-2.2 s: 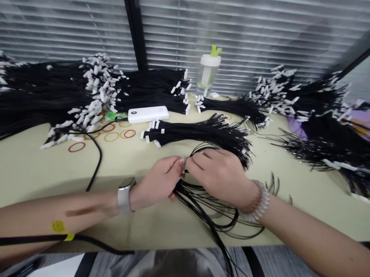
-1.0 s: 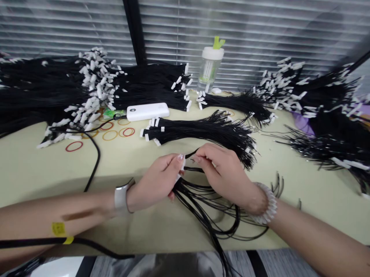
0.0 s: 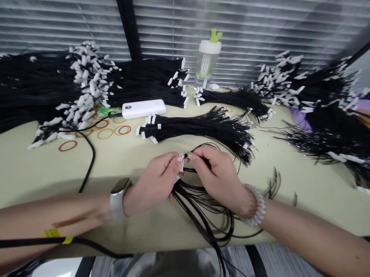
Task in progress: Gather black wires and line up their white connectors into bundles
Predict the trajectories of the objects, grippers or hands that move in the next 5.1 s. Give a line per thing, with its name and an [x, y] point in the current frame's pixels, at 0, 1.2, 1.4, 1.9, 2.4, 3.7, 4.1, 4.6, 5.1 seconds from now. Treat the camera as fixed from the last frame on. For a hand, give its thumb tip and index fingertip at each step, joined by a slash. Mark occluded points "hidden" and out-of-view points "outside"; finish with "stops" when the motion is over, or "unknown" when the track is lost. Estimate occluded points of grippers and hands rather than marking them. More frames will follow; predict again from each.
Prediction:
right hand: [193, 157]/[194, 166] [193, 155]/[196, 164] [192, 157]/[198, 167] [191, 160]/[195, 166] [190, 161]/[196, 170] [189, 156]/[193, 165] [187, 152]/[191, 163] [194, 147]/[193, 162] [191, 152]/[194, 164]

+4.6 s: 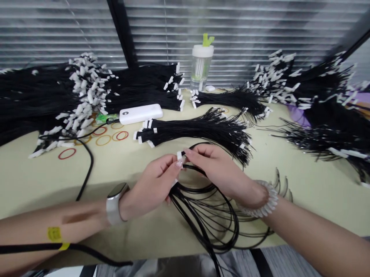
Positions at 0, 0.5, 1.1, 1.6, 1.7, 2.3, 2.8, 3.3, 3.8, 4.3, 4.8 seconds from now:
black wire bundle with white connectors: [197, 204] [192, 196] stops
left hand: [183, 161]/[178, 177] [183, 163]/[179, 177] [185, 164]/[181, 178] [185, 167]/[181, 180] stops
right hand: [187, 150]/[188, 165] [185, 155]/[189, 167] [184, 156]/[189, 168] [185, 161]/[189, 169] [185, 161]/[189, 170] [185, 156]/[190, 168] [186, 160]/[186, 165] [182, 165]/[186, 168] [182, 161]/[184, 164] [184, 160]/[182, 163] [187, 162]/[183, 164]

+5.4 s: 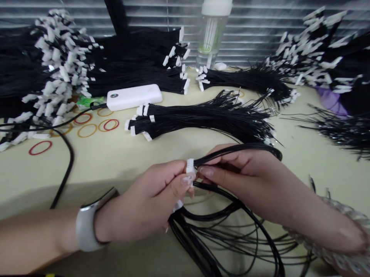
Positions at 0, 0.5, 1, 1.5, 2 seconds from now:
right hand: [200, 172]/[194, 179] [202, 172]/[193, 180] [199, 170]/[187, 178] [203, 172]/[198, 186] [205, 168]/[207, 186]

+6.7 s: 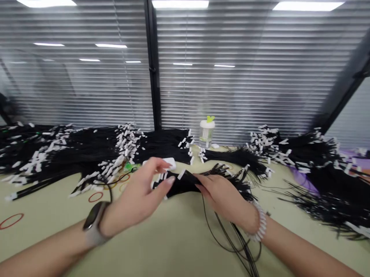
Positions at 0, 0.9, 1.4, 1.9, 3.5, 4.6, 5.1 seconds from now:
black wire bundle with white connectors: [217, 204] [216, 214] [225, 219] [214, 252] [207, 231] [208, 243] [212, 242]
left hand: [175, 179]/[173, 171] [184, 194]/[182, 199] [190, 186]/[191, 192] [189, 206]/[190, 221] [182, 197]/[185, 206] [192, 211]/[191, 223] [189, 207]/[189, 221]
right hand: [197, 189]/[192, 177] [236, 167]/[238, 167] [261, 142]/[243, 140] [198, 208]/[197, 216] [215, 232]/[214, 233] [204, 240]/[202, 248] [239, 201]/[234, 199]

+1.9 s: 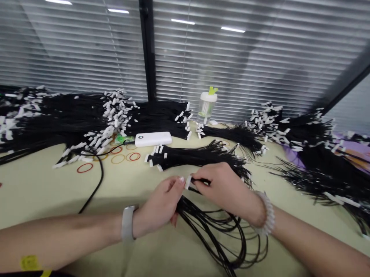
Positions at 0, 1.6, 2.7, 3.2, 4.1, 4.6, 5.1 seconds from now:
black wire bundle with white connectors: [211, 219] [205, 201] [205, 211] [209, 210] [203, 218] [204, 223] [206, 229]
left hand: [187, 178]/[188, 192] [180, 169]/[182, 178] [190, 183]/[189, 194] [187, 179]/[186, 192] [188, 184]/[189, 200] [191, 188]/[187, 205] [194, 192]/[184, 208]
right hand: [197, 180]/[195, 187] [213, 202]/[211, 203] [201, 209]/[198, 215] [239, 174]/[234, 172] [211, 195]/[204, 192] [207, 200]/[201, 198] [209, 200]/[203, 201]

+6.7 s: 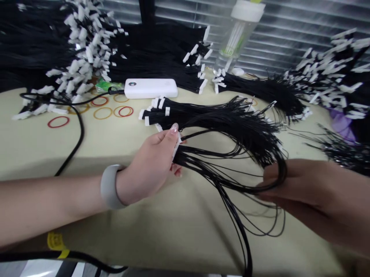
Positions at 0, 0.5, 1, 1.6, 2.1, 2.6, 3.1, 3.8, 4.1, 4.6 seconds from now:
black wire bundle with white connectors: [220, 173] [222, 184] [226, 202] [221, 197] [224, 194] [227, 202] [221, 213] [218, 213] stops
left hand: [183, 128]/[184, 147] [190, 137]/[189, 156] [199, 149]/[196, 166] [198, 147]/[193, 167] [195, 141]/[193, 162] [196, 146]/[193, 165] [200, 152]/[196, 173] [202, 155]/[193, 178] [204, 157]/[192, 180] [206, 158]/[190, 182]

